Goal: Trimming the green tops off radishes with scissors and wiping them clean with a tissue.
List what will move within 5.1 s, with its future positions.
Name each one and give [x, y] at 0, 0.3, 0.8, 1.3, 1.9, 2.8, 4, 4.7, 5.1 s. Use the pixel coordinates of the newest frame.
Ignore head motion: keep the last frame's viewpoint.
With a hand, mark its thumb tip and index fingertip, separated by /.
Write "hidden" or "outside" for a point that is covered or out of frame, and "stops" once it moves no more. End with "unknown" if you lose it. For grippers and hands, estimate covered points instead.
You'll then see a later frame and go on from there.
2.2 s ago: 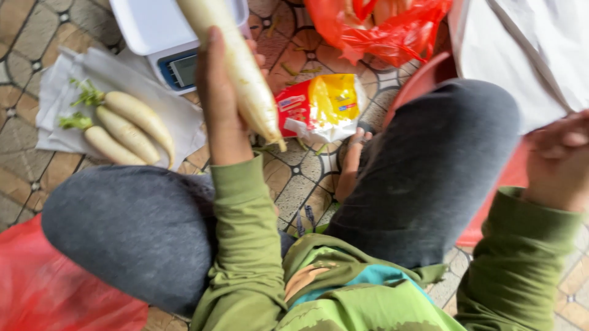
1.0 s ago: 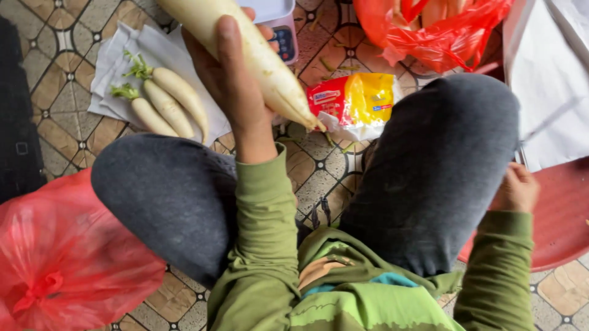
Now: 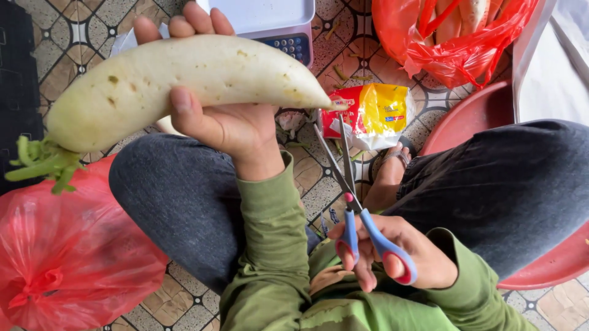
large white radish with green top: [184, 75] [192, 79] [209, 81] [213, 81] [292, 38] [294, 40] [327, 42] [335, 45] [349, 54]
scissors with blue and pink handles: [351, 200] [354, 177] [356, 155] [360, 146] [413, 131] [377, 126] [378, 104] [413, 85] hidden
left hand: [178, 92]/[142, 27] [184, 104]/[151, 37] [207, 108]/[170, 40] [215, 99]/[182, 36] [314, 47]/[291, 12] [308, 51]/[276, 2] [337, 56]/[311, 9] [339, 63]/[328, 16] [350, 67]/[361, 35]
right hand: [395, 267]/[332, 237] [389, 243]/[334, 219] [390, 218]/[333, 201] [386, 201]/[348, 200] [379, 188]/[379, 153] [403, 206]/[358, 173] [380, 175]/[355, 150] [408, 155]/[390, 132] outside/[586, 152]

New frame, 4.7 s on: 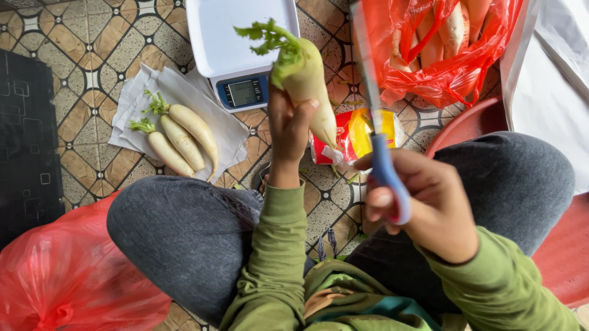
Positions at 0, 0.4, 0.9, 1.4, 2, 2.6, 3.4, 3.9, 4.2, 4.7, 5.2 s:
large white radish with green top: [308, 87] [320, 96] [283, 90] [287, 93] [269, 88] [283, 91] [346, 85] [370, 100] [374, 104] [373, 146] [377, 87]
white tissue: hidden hidden hidden hidden hidden hidden hidden [373, 110] [361, 118] [411, 159] [385, 94]
left hand: [314, 103]/[300, 63] [320, 109]/[330, 78] [289, 90]/[297, 67] [280, 83]/[295, 74] [271, 82]/[275, 66] [281, 78]/[299, 71] [365, 100]/[355, 53] [382, 117]/[382, 74] [380, 127]/[387, 95] [367, 168]/[392, 103] [388, 112]/[383, 81]
right hand: [373, 192]/[362, 167] [588, 159]/[584, 165] unknown

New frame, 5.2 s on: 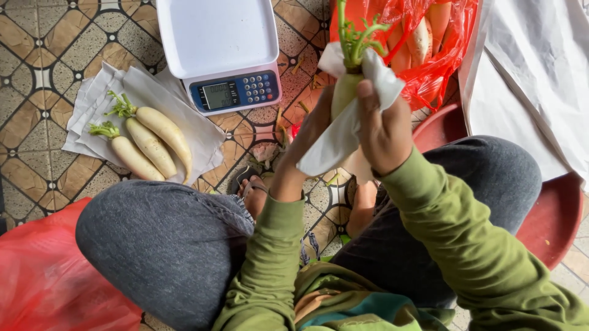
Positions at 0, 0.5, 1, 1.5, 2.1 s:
large white radish with green top: [346, 103] [344, 102] [346, 104] [342, 108] [339, 137]
white tissue: [354, 110] [357, 93] [364, 93] [362, 99] [393, 92]
left hand: [357, 127]/[351, 97] [354, 114]/[339, 79] [357, 119]/[341, 80] [357, 122]/[346, 85] [327, 142]/[359, 104]
right hand: [364, 87]/[354, 69] [356, 81]/[345, 58] [381, 65]/[363, 76] [371, 68]/[358, 68] [399, 38]/[393, 6]

